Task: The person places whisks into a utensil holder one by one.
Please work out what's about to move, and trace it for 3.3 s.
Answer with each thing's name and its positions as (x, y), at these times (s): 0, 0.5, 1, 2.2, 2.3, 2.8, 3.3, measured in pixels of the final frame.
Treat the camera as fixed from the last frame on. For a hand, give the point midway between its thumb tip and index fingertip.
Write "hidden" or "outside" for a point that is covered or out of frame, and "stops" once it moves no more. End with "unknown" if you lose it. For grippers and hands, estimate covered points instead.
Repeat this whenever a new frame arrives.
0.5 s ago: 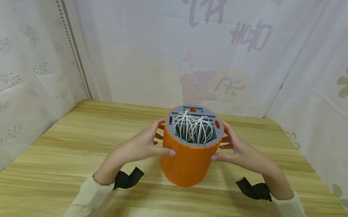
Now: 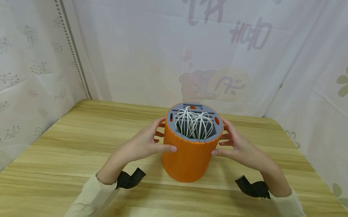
orange utensil holder with whisks: (190, 143) (191, 137) (192, 133) (192, 127) (191, 127) (191, 122) (192, 119)
left hand: (169, 131) (170, 128) (170, 126) (171, 124) (171, 124) (172, 119) (172, 115)
right hand: (210, 134) (211, 130) (209, 128) (207, 127) (207, 127) (206, 121) (206, 119)

